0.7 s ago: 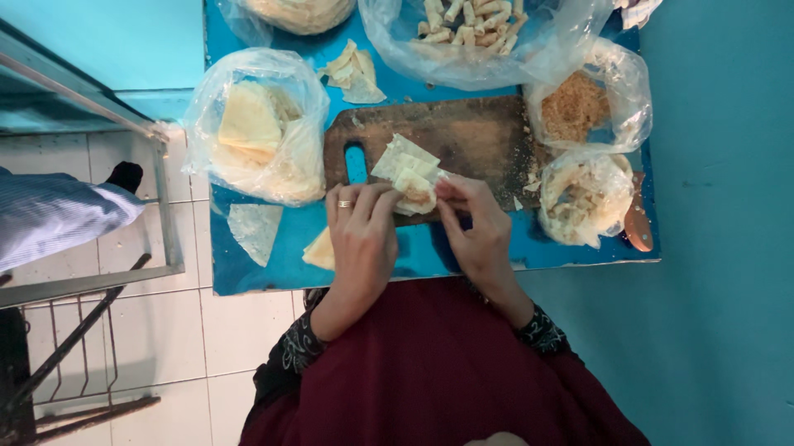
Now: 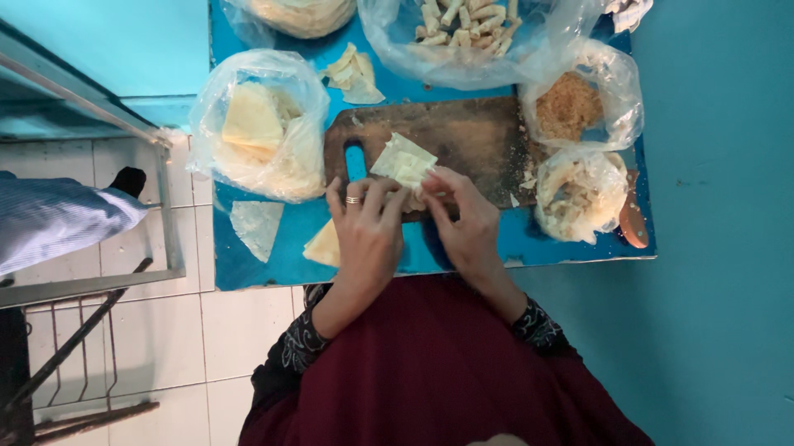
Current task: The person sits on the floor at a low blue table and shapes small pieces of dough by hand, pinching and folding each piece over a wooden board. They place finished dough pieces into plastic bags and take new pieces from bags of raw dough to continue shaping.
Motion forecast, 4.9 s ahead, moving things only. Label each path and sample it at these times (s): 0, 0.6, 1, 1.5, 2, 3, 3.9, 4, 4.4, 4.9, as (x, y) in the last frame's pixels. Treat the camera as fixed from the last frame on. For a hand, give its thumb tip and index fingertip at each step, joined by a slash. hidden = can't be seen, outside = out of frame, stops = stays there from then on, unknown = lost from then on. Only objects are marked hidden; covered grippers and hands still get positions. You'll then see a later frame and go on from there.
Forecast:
thin pale dough wrapper with filling: (406, 171) (404, 174) (411, 186) stops
left hand: (397, 209)/(404, 187) (395, 207)/(398, 193) (405, 201)/(398, 196) (400, 213)/(393, 210) (402, 210)/(396, 204) (401, 202)/(396, 198) (396, 189)/(392, 186) (396, 191)/(392, 186) (395, 203)/(396, 173) (402, 196)/(395, 190)
right hand: (426, 194)/(434, 167) (423, 214)/(423, 181) (422, 201)/(421, 194) (419, 208)/(420, 199) (422, 206)/(426, 196) (416, 199)/(423, 184) (424, 194)/(423, 180) (424, 195)/(423, 177) (429, 195)/(426, 181) (427, 188)/(427, 176)

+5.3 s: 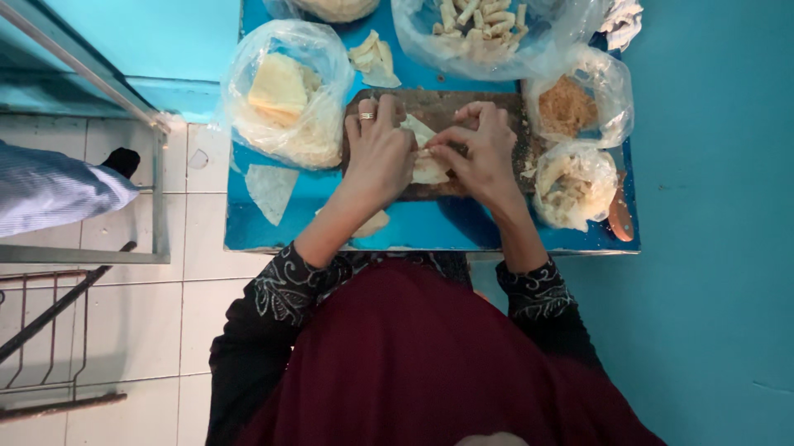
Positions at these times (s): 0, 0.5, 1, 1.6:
left hand: (409, 157)/(406, 154) (413, 147)/(405, 138) (416, 145)/(413, 126) (412, 179)/(413, 163)

